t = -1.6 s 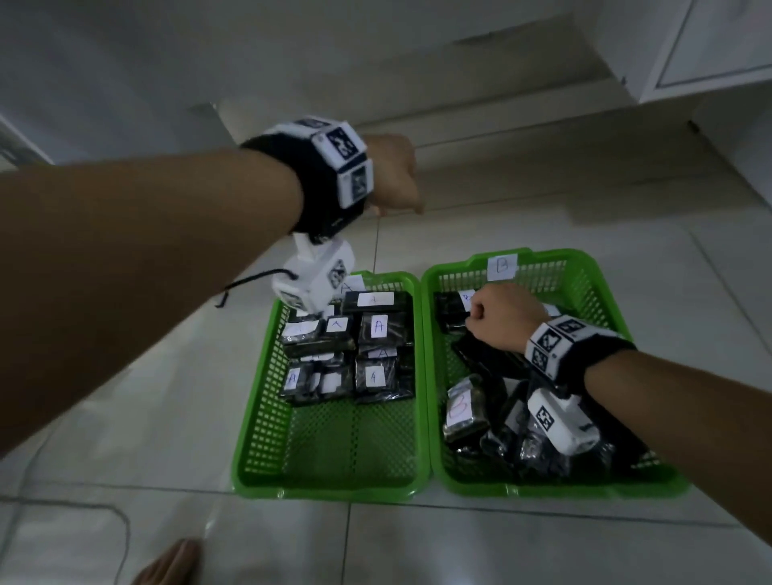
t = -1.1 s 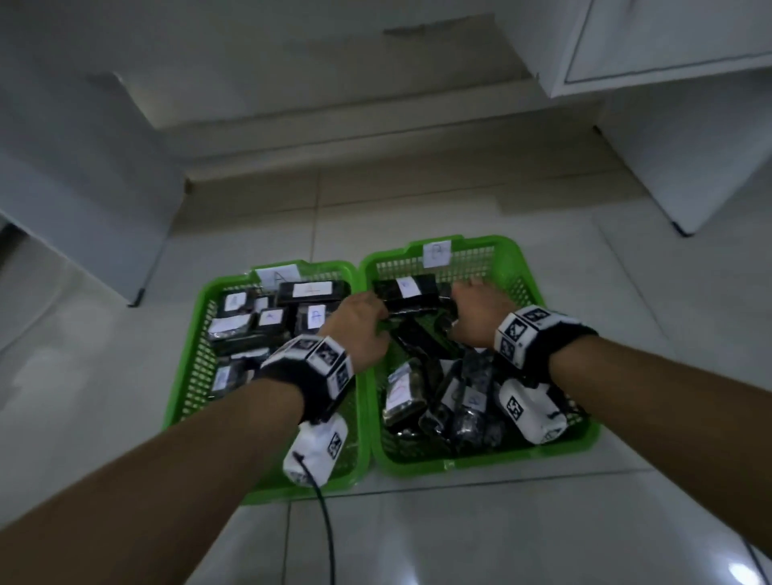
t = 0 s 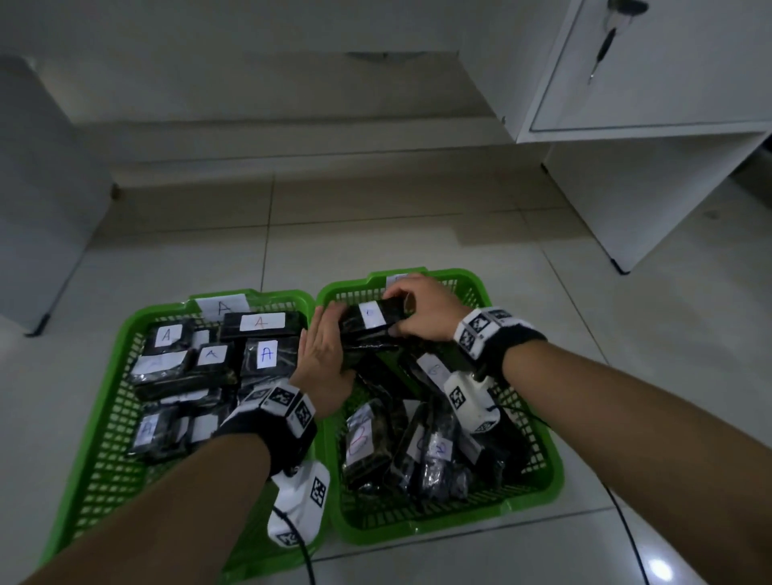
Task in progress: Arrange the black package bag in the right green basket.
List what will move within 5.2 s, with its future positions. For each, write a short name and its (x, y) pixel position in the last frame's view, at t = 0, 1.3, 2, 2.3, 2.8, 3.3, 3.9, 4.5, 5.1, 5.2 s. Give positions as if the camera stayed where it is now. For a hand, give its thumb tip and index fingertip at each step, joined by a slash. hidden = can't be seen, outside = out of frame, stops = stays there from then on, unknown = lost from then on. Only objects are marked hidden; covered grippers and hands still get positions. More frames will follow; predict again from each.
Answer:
black package with white B label: (429, 370) (429, 370) (422, 361) (425, 346) (414, 354) (425, 359) (443, 365) stops
long flat black package: (380, 378) (380, 378) (380, 378) (380, 378) (380, 378) (371, 347) (401, 322) (374, 338) (374, 326) (379, 331)
small wrapped package with red B label: (363, 440) (363, 440) (363, 440) (363, 440) (363, 440) (363, 440) (363, 440) (363, 440) (380, 430) (414, 397)
left hand: (349, 371)/(344, 304) (363, 373)/(365, 341) (365, 372)/(371, 344) (363, 381)/(370, 344) (355, 377)/(364, 341) (351, 320)/(367, 319) (387, 352)/(395, 314) (355, 350)/(359, 328) (368, 342)/(356, 317) (375, 347)/(361, 328)
right hand: (390, 333)/(386, 299) (452, 332)/(434, 314) (421, 396)/(451, 368) (439, 365)/(436, 338) (424, 359)/(421, 338) (371, 379)/(383, 362) (436, 335)/(415, 294) (420, 364)/(414, 355) (384, 426)/(374, 412) (417, 400)/(402, 392)

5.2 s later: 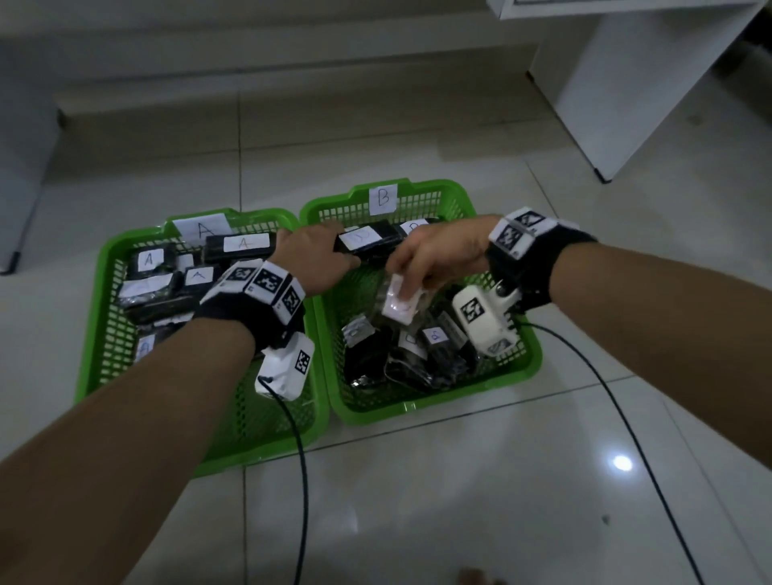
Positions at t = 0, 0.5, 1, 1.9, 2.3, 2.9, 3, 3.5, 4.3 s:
long flat black package: (364, 240) (434, 286) (430, 296) (381, 280) hidden hidden hidden hidden hidden
small wrapped package with red B label: (402, 300) (489, 286) (456, 255) (438, 272) (441, 269) (448, 268) (455, 263) (459, 336) hidden
shiny black package with bold B label: (439, 341) (439, 341) (439, 341) (439, 341) (439, 341) (439, 341) (439, 341) (439, 341) (420, 319)
left hand: (361, 256)/(346, 240) (441, 312)/(424, 295) (433, 338)/(427, 298) (374, 268)/(384, 262) (365, 301)/(369, 285) (362, 295)/(365, 268) (363, 282)/(363, 266) (380, 288)/(371, 289) (363, 278)/(358, 258)
right hand: (405, 300)/(391, 296) (491, 268)/(484, 272) (468, 240)/(462, 245) (448, 241)/(444, 254) (454, 252)/(450, 259) (449, 249)/(453, 258) (457, 243)/(458, 253) (460, 322)/(464, 315) (428, 287)/(421, 292)

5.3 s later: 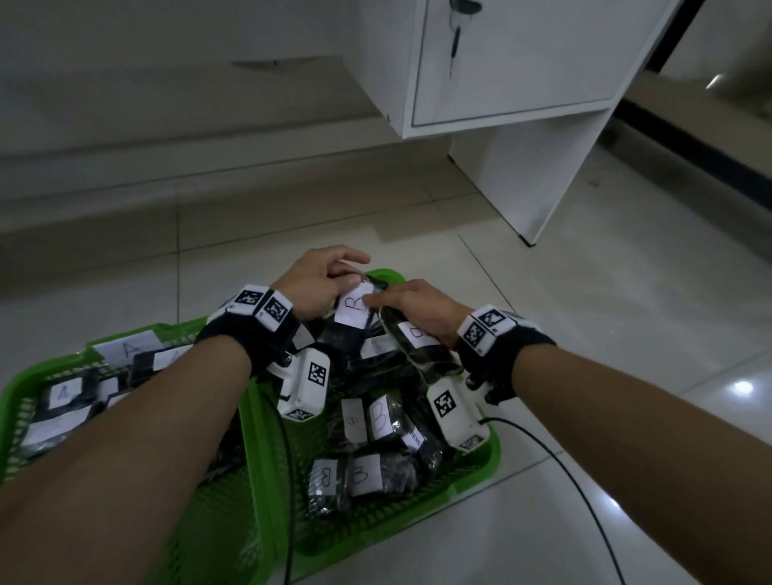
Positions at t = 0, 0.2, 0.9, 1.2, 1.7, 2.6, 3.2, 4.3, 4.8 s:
shiny black package with bold B label: (416, 338) (412, 323) (410, 330) (406, 329) (413, 297) (305, 375) (288, 388) (297, 389) (297, 389)
black plastic-wrapped package with B label: (350, 314) (377, 278) (346, 326) (334, 345) (311, 382) hidden hidden hidden hidden
left hand: (358, 279)/(369, 260) (377, 299)/(370, 263) (354, 304)/(361, 293) (343, 332)/(352, 311) (303, 376)/(292, 348) (260, 354)/(272, 355) (269, 359)/(288, 354) (362, 435)/(344, 424) (336, 425)/(329, 432)
right hand: (367, 300)/(372, 310) (379, 279)/(381, 297) (424, 271)/(419, 319) (419, 286)/(412, 309) (423, 292)/(420, 287) (330, 384)/(305, 356) (318, 376)/(304, 370) (389, 439)/(403, 407) (408, 455)/(412, 418)

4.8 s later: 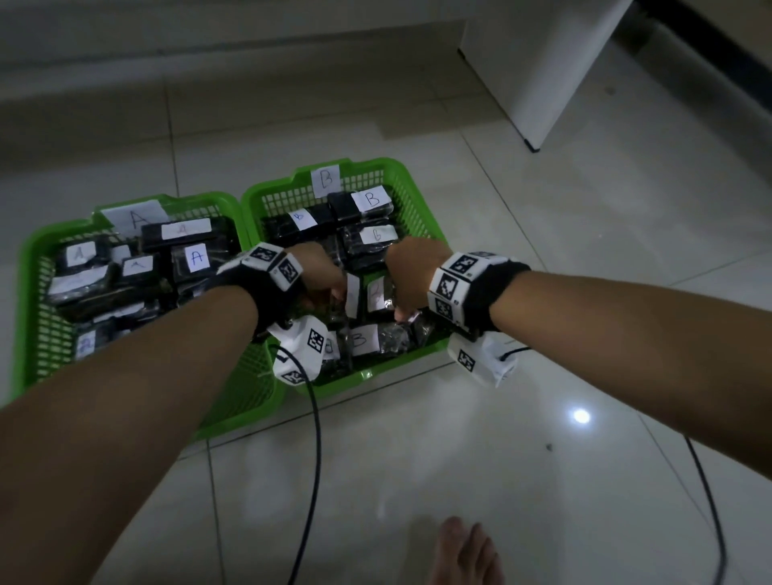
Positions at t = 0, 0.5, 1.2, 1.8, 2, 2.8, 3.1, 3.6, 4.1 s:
flat black package with wide B label: (349, 297) (341, 273) (301, 193) (275, 206) (276, 207) (270, 204) (304, 195) (381, 181) (383, 234)
slim dark package with white label: hidden (442, 271) (394, 204) (321, 224) (316, 231) (295, 239) (302, 232) stops
left hand: (339, 294)/(332, 300) (328, 258)/(329, 267) (296, 197)/(283, 201) (268, 222)/(253, 220) (266, 222)/(250, 219) (263, 220)/(250, 218) (297, 212)/(279, 205) (324, 246)/(326, 205) (321, 258)/(327, 223)
right hand: (403, 321)/(408, 290) (421, 271)/(421, 275) (400, 207)/(395, 204) (346, 226)/(329, 218) (345, 233)/(330, 216) (321, 233)/(329, 218) (296, 235)/(305, 189) (387, 214)/(383, 177) (405, 244)/(391, 223)

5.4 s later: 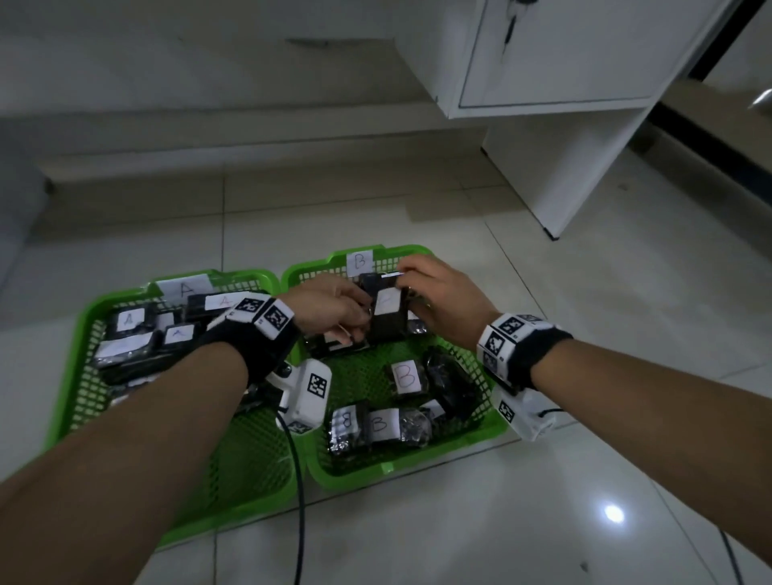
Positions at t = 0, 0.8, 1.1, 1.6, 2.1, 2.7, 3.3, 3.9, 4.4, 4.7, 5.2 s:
long flat black package: (388, 312) (356, 316) (360, 375) (339, 367) (350, 369) stops
flat black package with wide B label: hidden hidden (401, 324) (401, 324) (401, 324) (401, 324) (401, 324) (419, 326) (431, 327) (373, 288) (266, 269)
long plastic-wrapped package with B label: (397, 426) (397, 426) (397, 426) (397, 426) (398, 425) (409, 374) (410, 378) (429, 317) (471, 286) (445, 274) (326, 293)
small shiny package with B label: (347, 428) (347, 428) (347, 428) (347, 428) (347, 428) (379, 409) (348, 420) stops
left hand: (364, 314)/(369, 303) (324, 294)/(324, 290) (318, 348)/(331, 315) (319, 346)/(331, 318) (339, 328)/(354, 329) (349, 359)/(374, 371) (346, 369)/(361, 370) (386, 326)/(395, 324) (422, 349)/(411, 338) (346, 290)/(344, 295) (258, 279)/(259, 287)
right hand: (411, 302)/(400, 288) (375, 349)/(363, 319) (385, 382)/(360, 362) (357, 376)/(358, 360) (391, 444)/(413, 409) (427, 413)/(440, 388) (418, 395)/(426, 390) (458, 333)/(445, 321) (471, 293)/(464, 308) (443, 289)/(451, 291) (344, 302)/(345, 286)

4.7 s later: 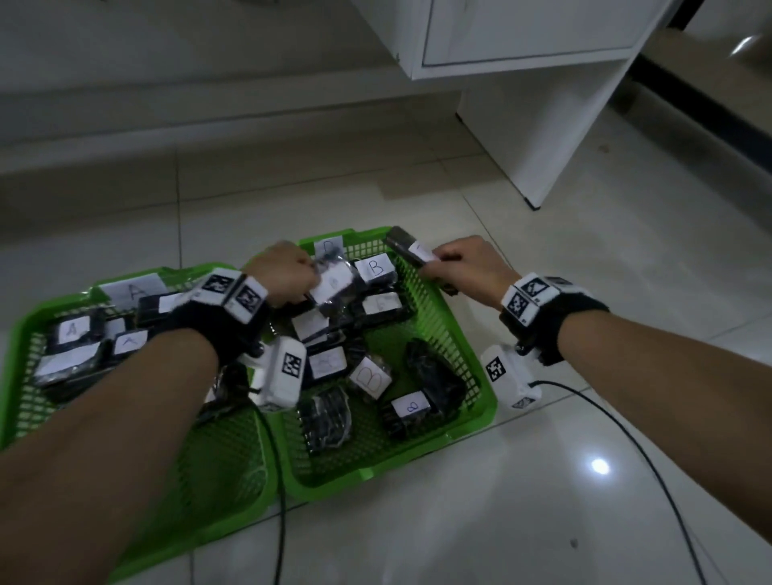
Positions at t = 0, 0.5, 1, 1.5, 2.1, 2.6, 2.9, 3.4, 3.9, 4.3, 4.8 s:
flat black package with wide B label: (333, 281) (208, 267) (271, 282) (401, 309) (348, 340) (320, 309) (308, 300) (353, 344) (327, 313) (330, 331) (330, 325)
long plastic-wrapped package with B label: (420, 256) (293, 284) hidden hidden (301, 280) stops
black package with blue B label: (413, 409) (413, 409) (413, 409) (413, 409) (413, 409) (413, 409) (413, 409) (407, 416) (395, 332) (387, 335) (408, 418)
glossy black package bag: (434, 372) (434, 372) (434, 372) (434, 372) (434, 372) (416, 377) (355, 407) (332, 402) stops
left hand: (313, 280)/(312, 285) (213, 275)/(215, 284) (291, 267)/(288, 265) (321, 321)/(333, 275) (349, 325)/(337, 322) (317, 295)/(316, 292) (306, 291)/(305, 288) (345, 305)/(352, 320) (306, 281)/(307, 295) (322, 298)/(313, 315) (325, 304)/(311, 318)
right hand: (418, 272)/(427, 273) (313, 293)/(313, 275) (315, 305)/(297, 245) (406, 339)/(409, 299) (396, 378)/(399, 328) (387, 379)/(399, 357) (345, 386)/(366, 372) (421, 431)/(410, 395) (399, 341)/(404, 319) (397, 342)/(396, 327) (400, 387)/(403, 374)

